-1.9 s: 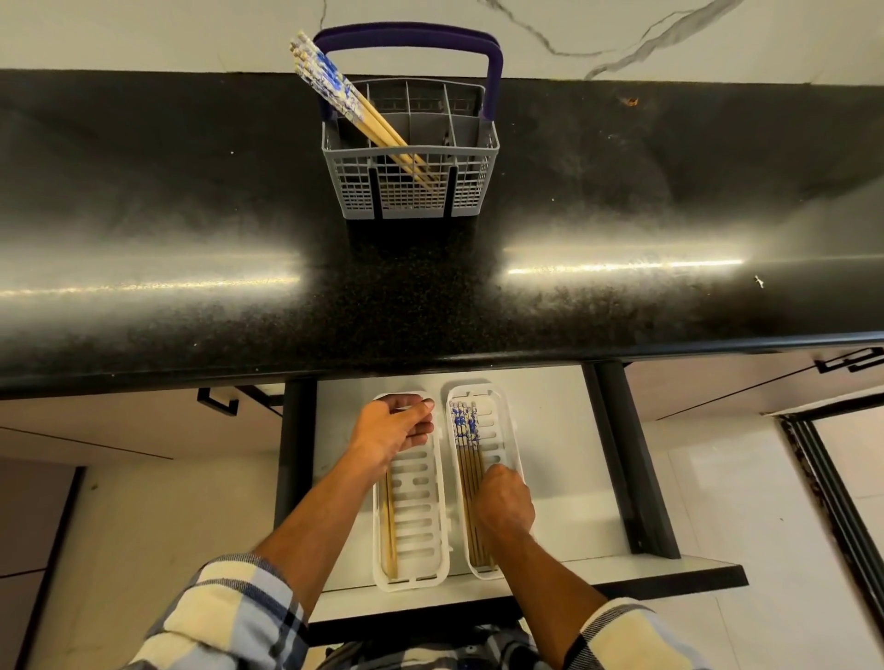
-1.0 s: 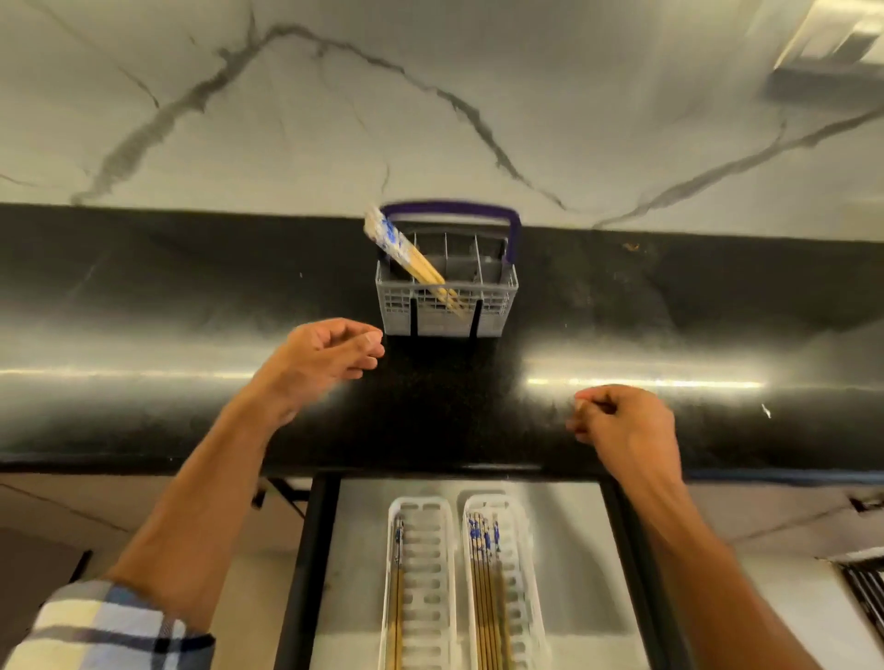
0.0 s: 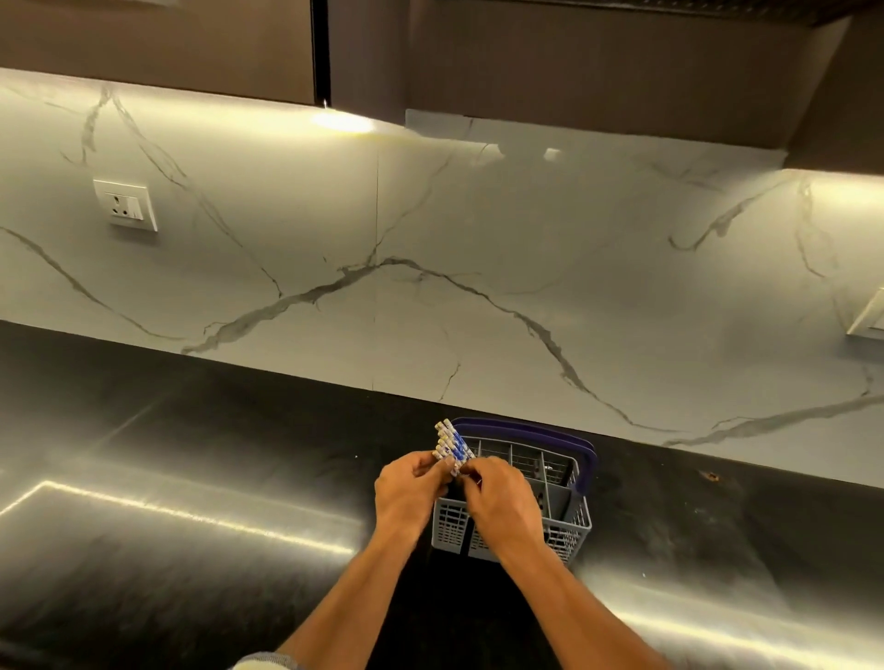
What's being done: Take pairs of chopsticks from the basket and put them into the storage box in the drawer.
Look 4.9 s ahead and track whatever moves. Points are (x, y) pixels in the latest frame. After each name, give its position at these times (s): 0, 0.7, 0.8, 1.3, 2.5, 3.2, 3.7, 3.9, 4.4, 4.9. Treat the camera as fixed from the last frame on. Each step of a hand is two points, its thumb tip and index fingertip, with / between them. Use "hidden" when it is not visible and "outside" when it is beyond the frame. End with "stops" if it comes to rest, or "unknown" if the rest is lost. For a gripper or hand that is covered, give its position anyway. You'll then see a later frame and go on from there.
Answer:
pair of wooden chopsticks with blue-white tops: (483, 495) (473, 425) (482, 393) (529, 367) outside outside outside stops
left hand: (450, 460)/(451, 458) (448, 350)/(455, 348) (457, 311)/(463, 308) (525, 236)/(529, 240) outside outside outside outside outside outside
right hand: (461, 470)/(459, 475) (468, 415)/(465, 406) (475, 402)/(469, 393) (528, 435)/(516, 433) outside outside outside outside outside outside

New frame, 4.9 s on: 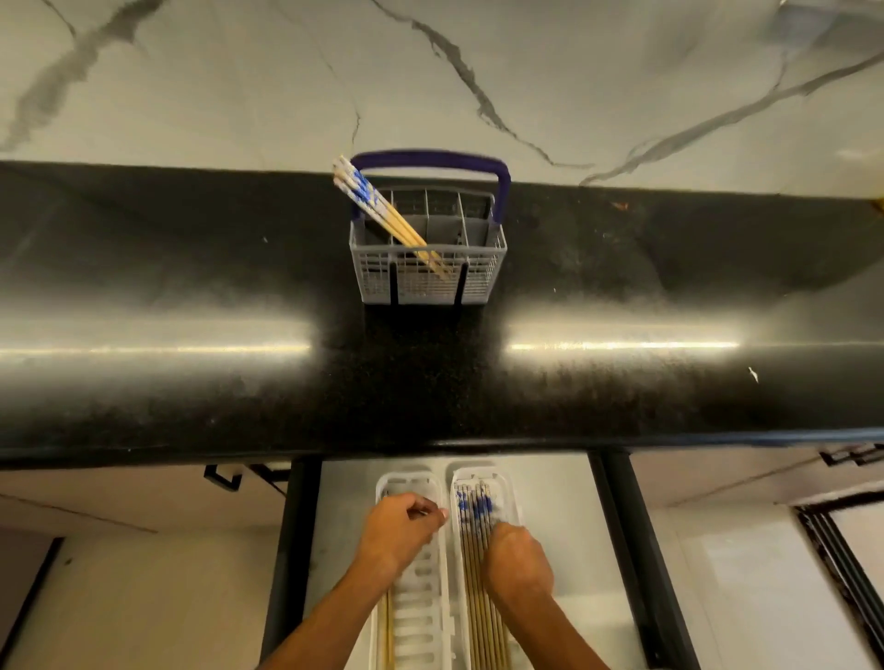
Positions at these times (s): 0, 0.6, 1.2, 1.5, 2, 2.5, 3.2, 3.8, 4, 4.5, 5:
pair of wooden chopsticks with blue-white tops: hidden hidden (397, 223) (382, 212) (320, 49) outside (415, 568) (409, 585) (408, 585) (400, 585) (400, 582)
left hand: (447, 506)/(442, 507) (355, 213)/(361, 216) (360, 197)/(364, 200) (345, 178)/(352, 179) outside outside (409, 497)/(411, 496) (405, 487)/(401, 492) (386, 470)/(384, 482) (385, 499)/(379, 502) (385, 501)/(378, 501)
right hand: (485, 533)/(485, 530) (394, 224)/(392, 230) (378, 207)/(374, 220) (371, 198)/(367, 206) (368, 146)/(367, 130) (379, 159)/(356, 166) (413, 582)/(406, 586) (404, 571)/(404, 580) (407, 568)/(412, 571) (407, 559)/(409, 560) (412, 563)/(411, 562)

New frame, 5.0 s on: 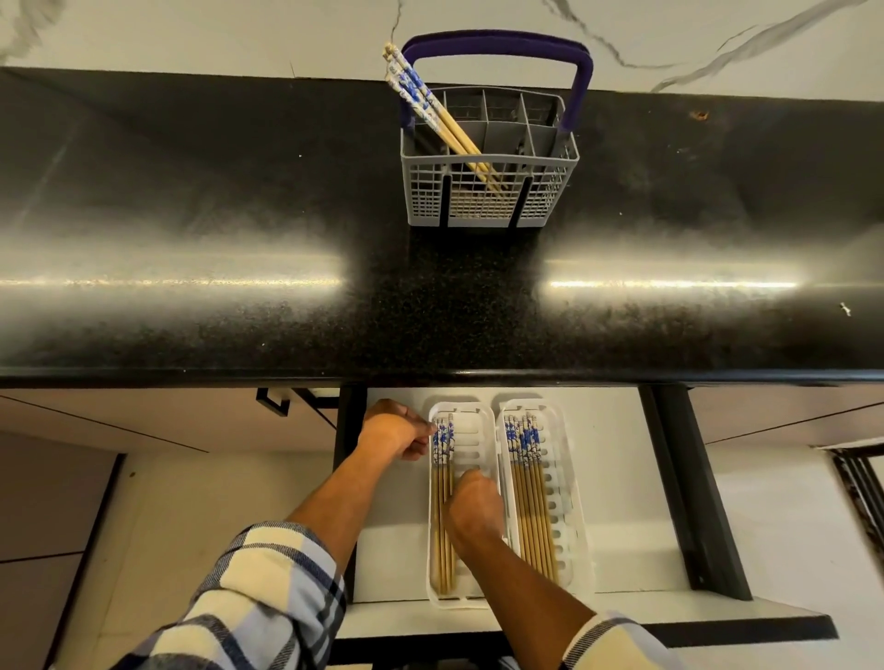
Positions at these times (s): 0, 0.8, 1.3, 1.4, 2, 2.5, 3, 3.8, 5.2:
pair of wooden chopsticks with blue-white tops: (447, 506) hidden hidden hidden hidden hidden hidden (461, 517) (461, 517)
pair of wooden chopsticks with blue-white tops: hidden hidden (451, 133) (451, 133) (456, 131) (430, 106) outside (487, 231) (459, 506)
left hand: (436, 430)/(428, 430) (431, 325)/(429, 337) (413, 99)/(422, 100) (416, 96)/(429, 101) (417, 86)/(428, 89) (385, 37)/(388, 38) outside (484, 127)/(490, 127) (457, 419)/(461, 428)
right hand: (462, 488)/(460, 488) (450, 361)/(462, 372) (487, 236)/(488, 254) (498, 228)/(497, 246) (463, 100)/(454, 104) (436, 114)/(436, 121) outside (492, 293)/(481, 301) (468, 512)/(466, 506)

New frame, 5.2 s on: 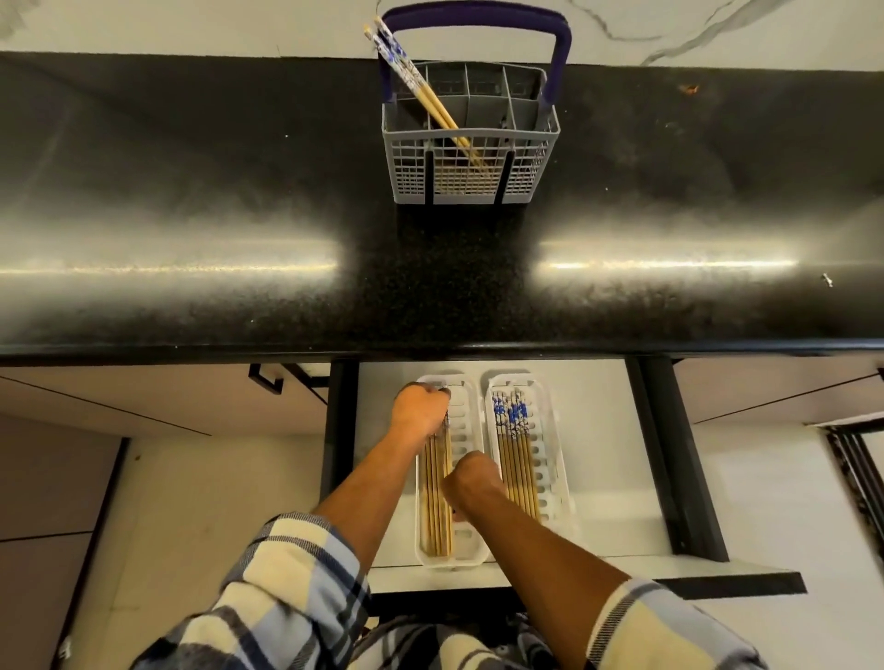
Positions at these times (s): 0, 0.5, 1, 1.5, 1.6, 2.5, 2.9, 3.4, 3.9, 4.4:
pair of wooden chopsticks with blue-white tops: hidden hidden hidden hidden hidden (434, 76) (432, 95) (434, 97) (436, 48) outside
left hand: (444, 393)/(448, 402) (431, 388)/(431, 391) (435, 385)/(438, 390) (430, 383)/(431, 388) (429, 382)/(430, 385) outside (385, 60)/(398, 81) (407, 66)/(416, 80) outside outside
right hand: (455, 482)/(455, 477) (449, 478)/(451, 475) (451, 486)/(452, 480) (443, 485)/(442, 488) (442, 490)/(441, 492) (427, 15)/(431, 18) (414, 70)/(414, 75) (423, 64)/(417, 99) outside/(407, 29) outside

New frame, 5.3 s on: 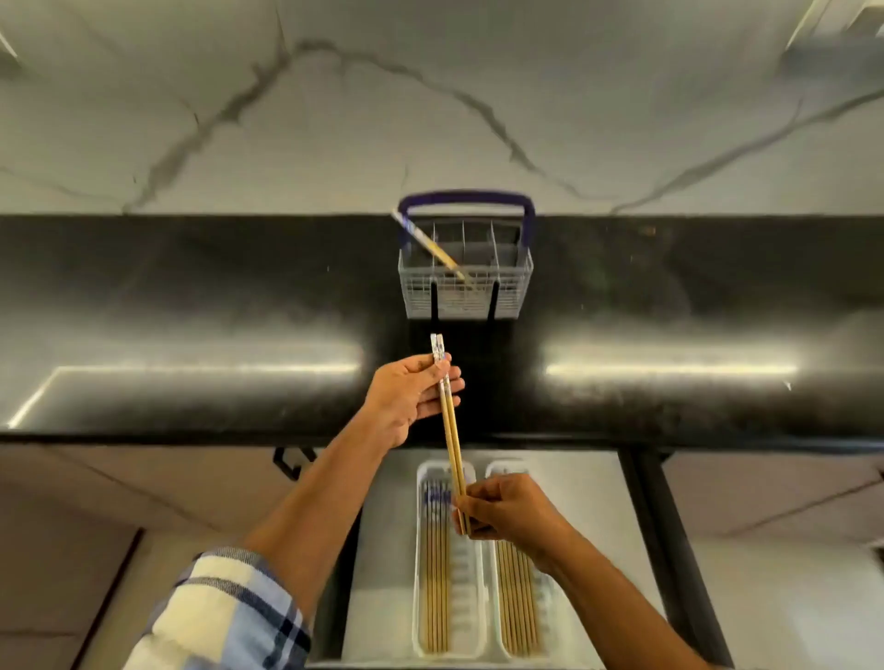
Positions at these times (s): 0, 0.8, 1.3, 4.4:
pair of wooden chopsticks with blue-white tops: (452, 434) (455, 561) (458, 563) (450, 573)
left hand: (445, 368)/(451, 362) (451, 500)/(454, 492) (454, 502)/(453, 494) (458, 538)/(451, 541)
right hand: (461, 502)/(455, 510) (461, 585)/(463, 598) (466, 580)/(467, 573) (455, 596)/(455, 593)

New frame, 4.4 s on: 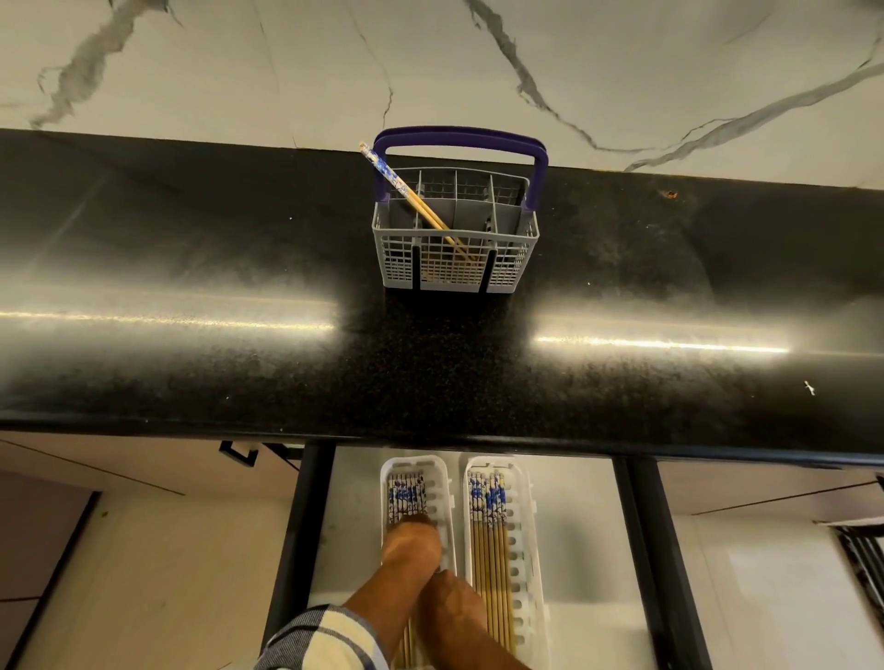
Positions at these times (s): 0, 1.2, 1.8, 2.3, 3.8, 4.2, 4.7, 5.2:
wooden chopstick with blue-white top: (417, 204) (421, 207) (421, 217) (431, 74) (427, 556) (433, 565) stops
wooden chopstick with blue-white top: (420, 203) (425, 207) (424, 215) (435, 72) (518, 550) (520, 560) (513, 562) (512, 573)
left hand: (431, 533)/(423, 533) (379, 196)/(391, 204) (398, 178)/(413, 191) outside (429, 513)/(427, 530) (426, 520)/(423, 523) (437, 522)/(419, 515) (430, 520)/(422, 523)
right hand: (424, 598)/(425, 591) (423, 197)/(416, 203) (413, 188)/(408, 198) outside (516, 526)/(509, 531) (506, 517)/(512, 524) (498, 517)/(504, 512) (500, 547)/(506, 540)

